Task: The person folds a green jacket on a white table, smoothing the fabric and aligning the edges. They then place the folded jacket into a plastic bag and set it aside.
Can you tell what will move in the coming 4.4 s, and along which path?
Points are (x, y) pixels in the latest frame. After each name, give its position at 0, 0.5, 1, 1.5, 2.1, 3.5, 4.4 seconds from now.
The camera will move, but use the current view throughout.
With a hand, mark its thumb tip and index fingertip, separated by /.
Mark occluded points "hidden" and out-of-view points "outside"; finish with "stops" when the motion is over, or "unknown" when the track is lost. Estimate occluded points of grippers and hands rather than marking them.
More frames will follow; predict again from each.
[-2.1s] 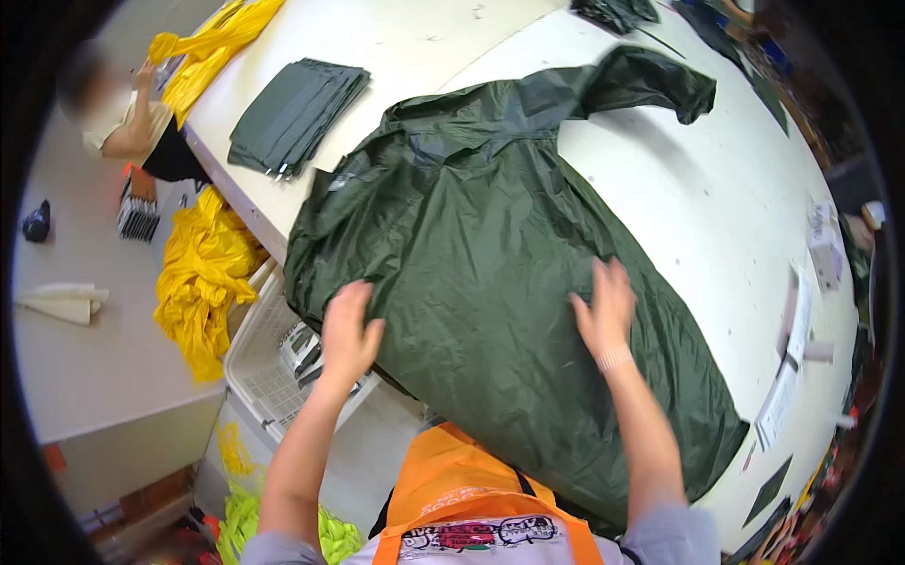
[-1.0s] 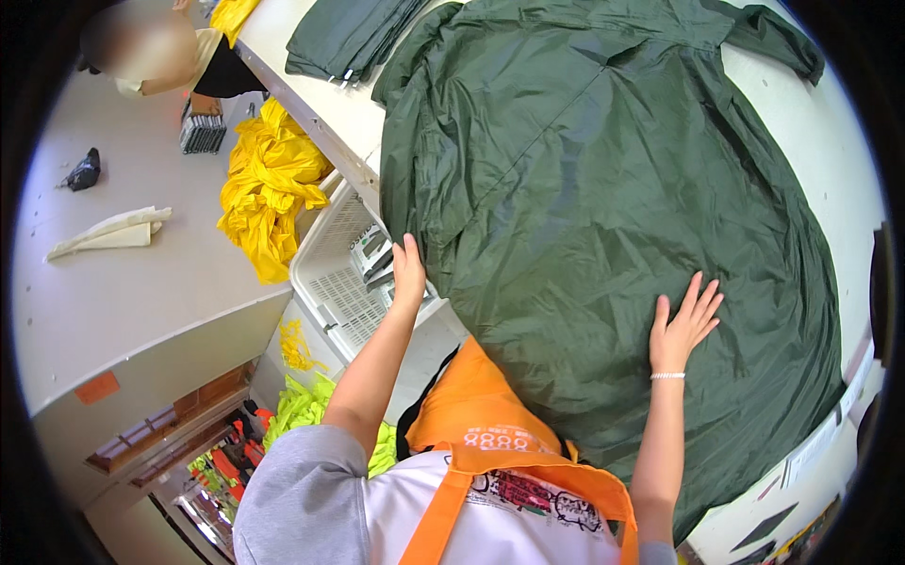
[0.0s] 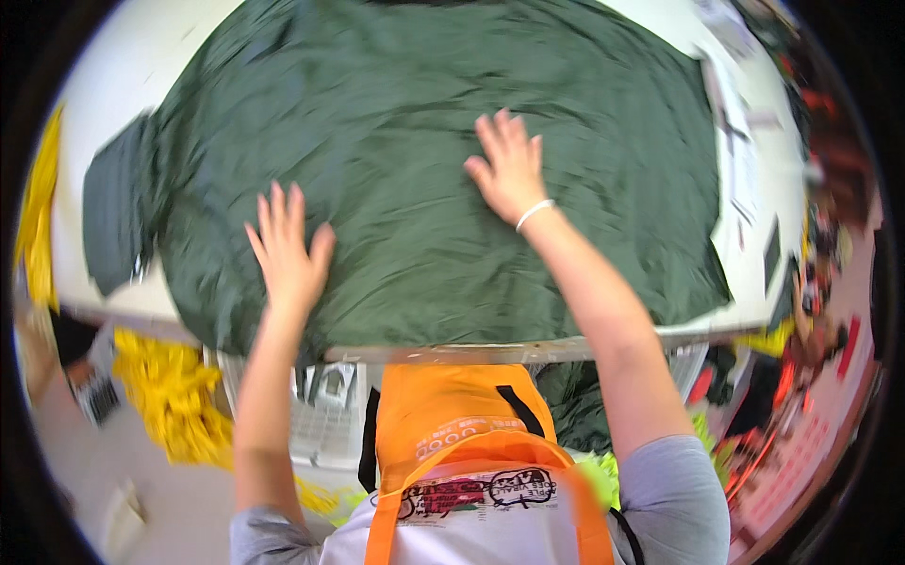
dark green jacket: (431, 169) (476, 179) (526, 181) (497, 190) (501, 170) (503, 183) (441, 194)
left hand: (326, 231)/(297, 189) (343, 287)/(320, 249) (365, 305)/(337, 279) (468, 236)/(452, 206) (737, 246)/(735, 237) (591, 144)/(587, 105) (593, 143)/(591, 106)
right hand: (470, 164)/(485, 121) (697, 318)/(703, 329) (756, 296)/(753, 303) (706, 288)/(696, 289) (709, 235)/(691, 240) (712, 107)/(719, 104) (657, 226)/(666, 191)

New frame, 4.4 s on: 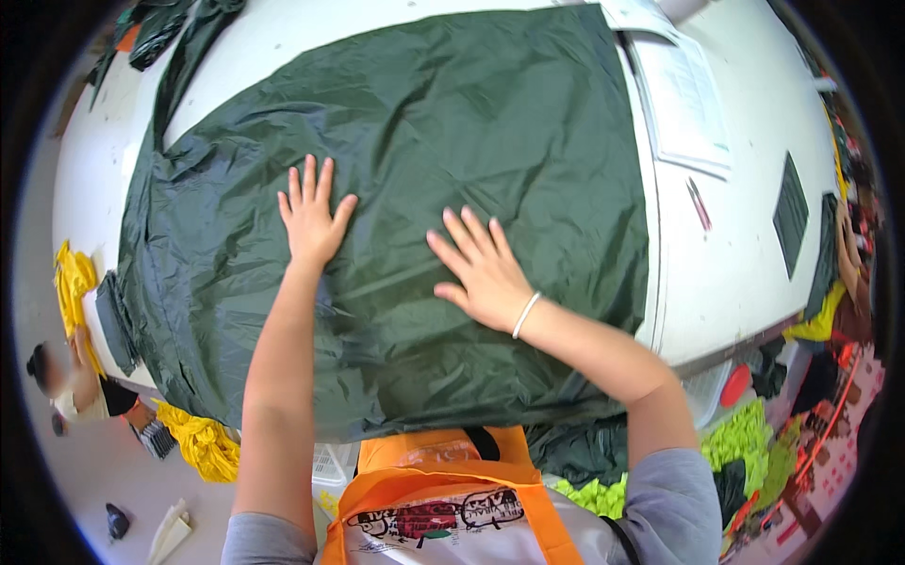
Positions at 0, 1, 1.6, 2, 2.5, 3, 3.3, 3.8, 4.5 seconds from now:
dark green jacket: (403, 226) (403, 226) (269, 308) (229, 344) (247, 287) (253, 282) (239, 299) (230, 288) (273, 265)
left hand: (349, 200)/(324, 164) (225, 362)/(202, 355) (213, 401)/(214, 391) (148, 411)/(156, 403) (159, 362)/(152, 354) (164, 344)/(159, 345) (163, 350)/(161, 348) (161, 350)/(156, 339) (198, 310)/(179, 282)
right hand: (452, 274)/(449, 220) (514, 426)/(528, 389) (526, 419)/(504, 381) (586, 372)/(583, 361) (404, 278)/(394, 240) (279, 436)/(288, 421) (240, 421)/(253, 426) (322, 242)/(345, 211) (393, 282)/(400, 262)

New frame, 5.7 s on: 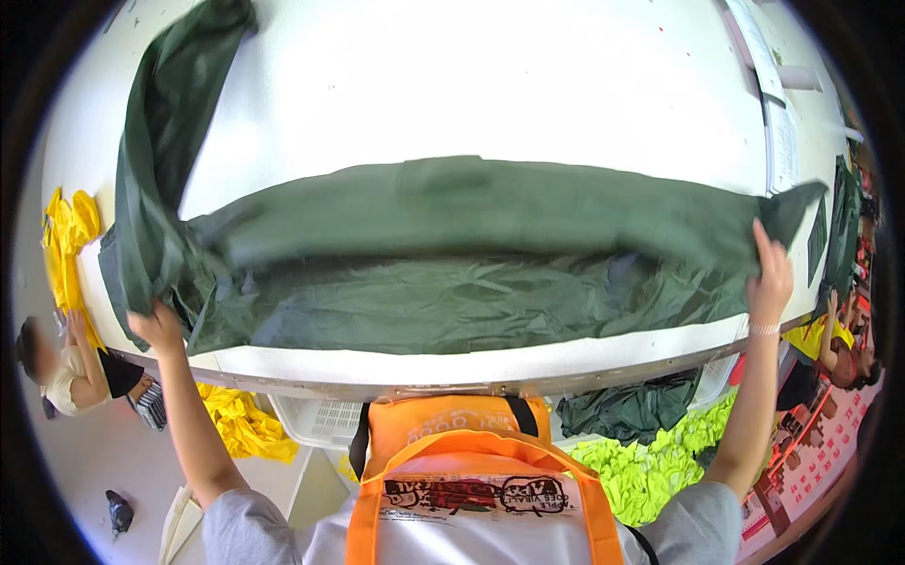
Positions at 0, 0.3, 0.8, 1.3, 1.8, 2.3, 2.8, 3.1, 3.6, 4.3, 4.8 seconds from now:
dark green jacket: (452, 247) (460, 264) (461, 285) (446, 269) (476, 276) (456, 280) (477, 277) (468, 264) (452, 253) (459, 199) (480, 221)
left hand: (150, 286)/(144, 271) (244, 338)/(229, 313) (316, 377)/(287, 354) (330, 379)/(307, 360) (323, 373)/(306, 354) (318, 371)/(300, 354) (308, 375)/(297, 352) (303, 374)/(295, 351) (219, 291)/(183, 280) (271, 274)/(215, 256) (274, 255)/(222, 252)
right hand: (762, 267)/(754, 221) (689, 326)/(693, 285) (707, 248)/(705, 232) (338, 45)/(335, 46) outside/(614, 9) (410, 67)/(450, 43) (663, 323)/(667, 292) (673, 278)/(678, 276) outside/(757, 554) (736, 267)/(732, 267) (608, 279)/(621, 247)

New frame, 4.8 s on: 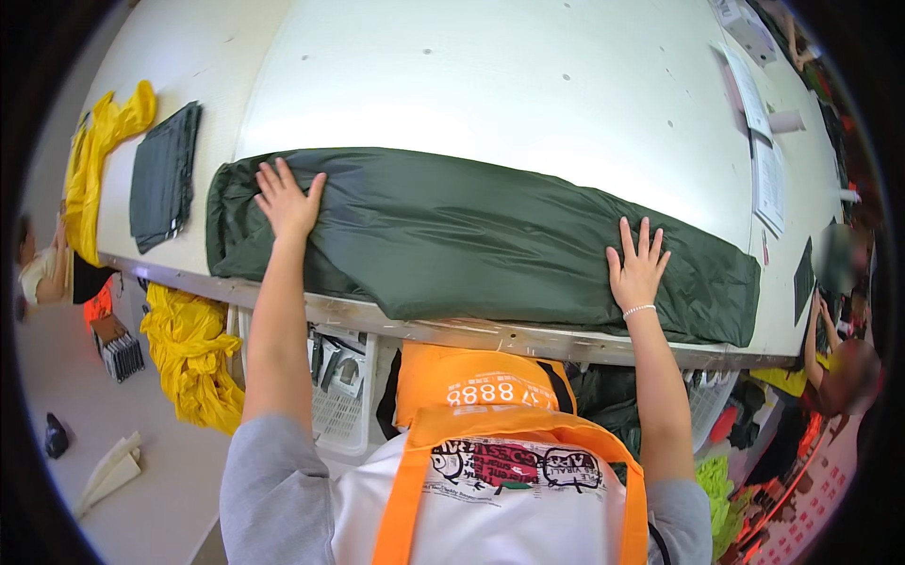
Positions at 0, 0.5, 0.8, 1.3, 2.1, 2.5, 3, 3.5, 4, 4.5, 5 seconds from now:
dark green jacket: (474, 240) (474, 240) (474, 240) (515, 228) (351, 205) (367, 191) (365, 219) (328, 220) (287, 225) (287, 219) (277, 218)
left hand: (321, 176)/(275, 159) (460, 201)/(437, 152) (486, 222)/(463, 178) (538, 217)/(520, 177) (516, 233)/(492, 205) (516, 233)/(492, 208) (536, 310)/(515, 282) (226, 253)/(209, 259) (198, 257)/(197, 262) (225, 264)/(233, 264) (217, 268)/(206, 270)
right hand: (611, 249)/(622, 221) (596, 239)/(616, 212) (668, 276)/(687, 272) (707, 287)/(696, 271) (284, 242)/(273, 207) (517, 120)/(520, 142) (454, 189)/(437, 152) (356, 216)/(341, 188) (246, 227)/(249, 213) (225, 176)/(247, 166) (223, 167)/(223, 149)

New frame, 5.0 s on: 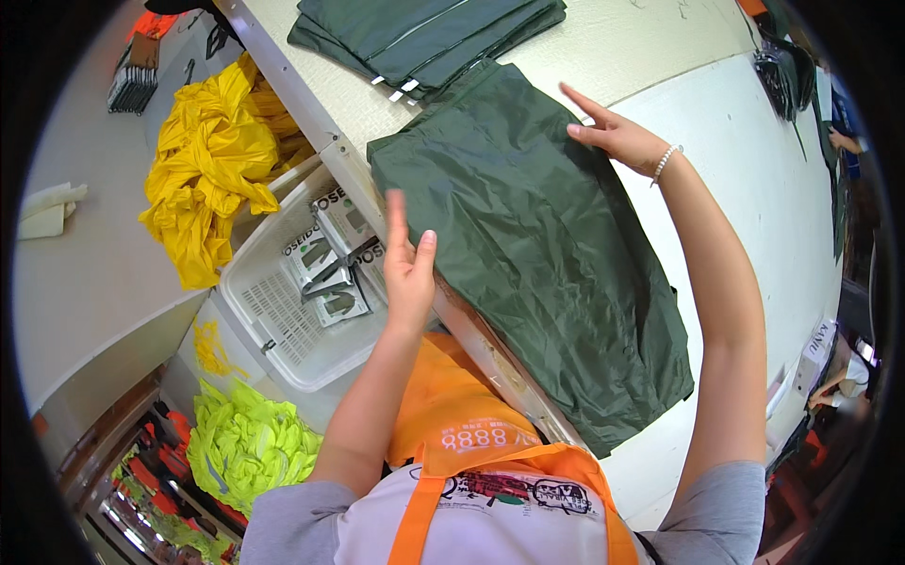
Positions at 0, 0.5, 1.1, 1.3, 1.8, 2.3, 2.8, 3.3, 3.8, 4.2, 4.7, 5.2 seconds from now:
dark green jacket: (544, 254) (577, 307) (560, 293) (555, 295) (554, 298) (568, 305) (575, 312) (568, 308) (555, 303) (570, 310) (587, 307) (617, 390)
left hand: (439, 228)/(401, 192) (468, 296)/(477, 296) (445, 278)/(443, 267) (434, 270)/(438, 284) (482, 287)/(472, 261) (509, 275)/(518, 227) unknown
right hand: (561, 140)/(556, 102) (647, 210)/(658, 189) (577, 157)/(576, 172) (569, 159)/(576, 177) (568, 159)/(593, 165) (548, 168)/(577, 137) (641, 270)/(630, 290) (596, 215)/(598, 224) (591, 221)/(596, 223) (630, 306)/(647, 280) (638, 403)/(664, 393) (646, 473)/(672, 453)

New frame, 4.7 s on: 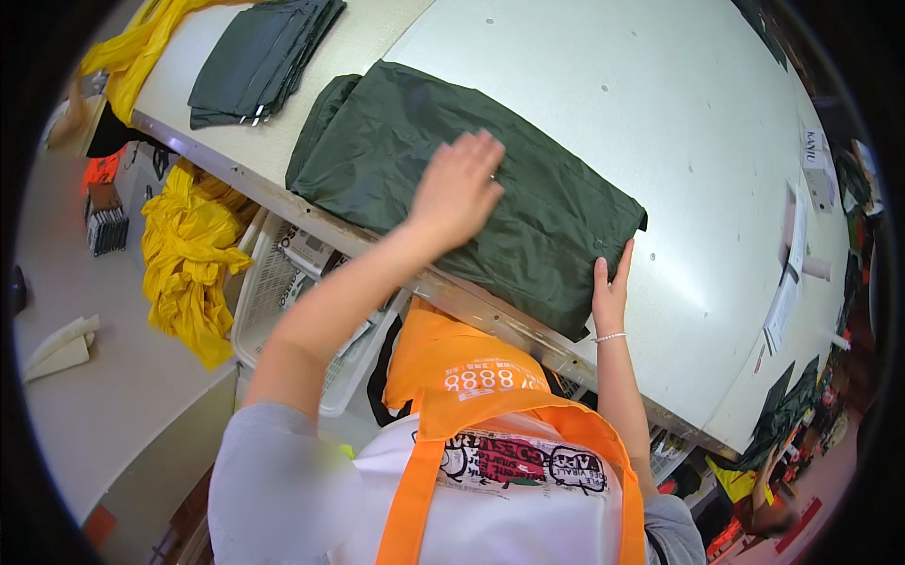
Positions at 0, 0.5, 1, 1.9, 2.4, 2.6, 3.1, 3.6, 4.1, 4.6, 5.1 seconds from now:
dark green jacket: (481, 191) (522, 234) (489, 216) (529, 249) (527, 230) (539, 219) (555, 249) (546, 246) (542, 246) (529, 271) (507, 163)
left hand: (494, 189)/(497, 146) (535, 230)/(547, 201) (497, 209)/(531, 205) (480, 240)/(441, 198) (446, 157)/(435, 163) (473, 126)/(482, 146) (466, 316)/(478, 310) (536, 228)/(536, 187) (483, 219)/(443, 183) (480, 314)/(449, 288) (466, 213)/(446, 199)
right hand: (600, 259)/(631, 237) (614, 308)/(632, 266) (515, 167)/(520, 117) (585, 215)/(613, 175) (589, 152)/(590, 152) (605, 144)/(593, 146) (599, 343)/(604, 344) (617, 239)/(617, 244) (610, 249)/(646, 244) (559, 305)/(598, 284) (498, 225)/(513, 175)

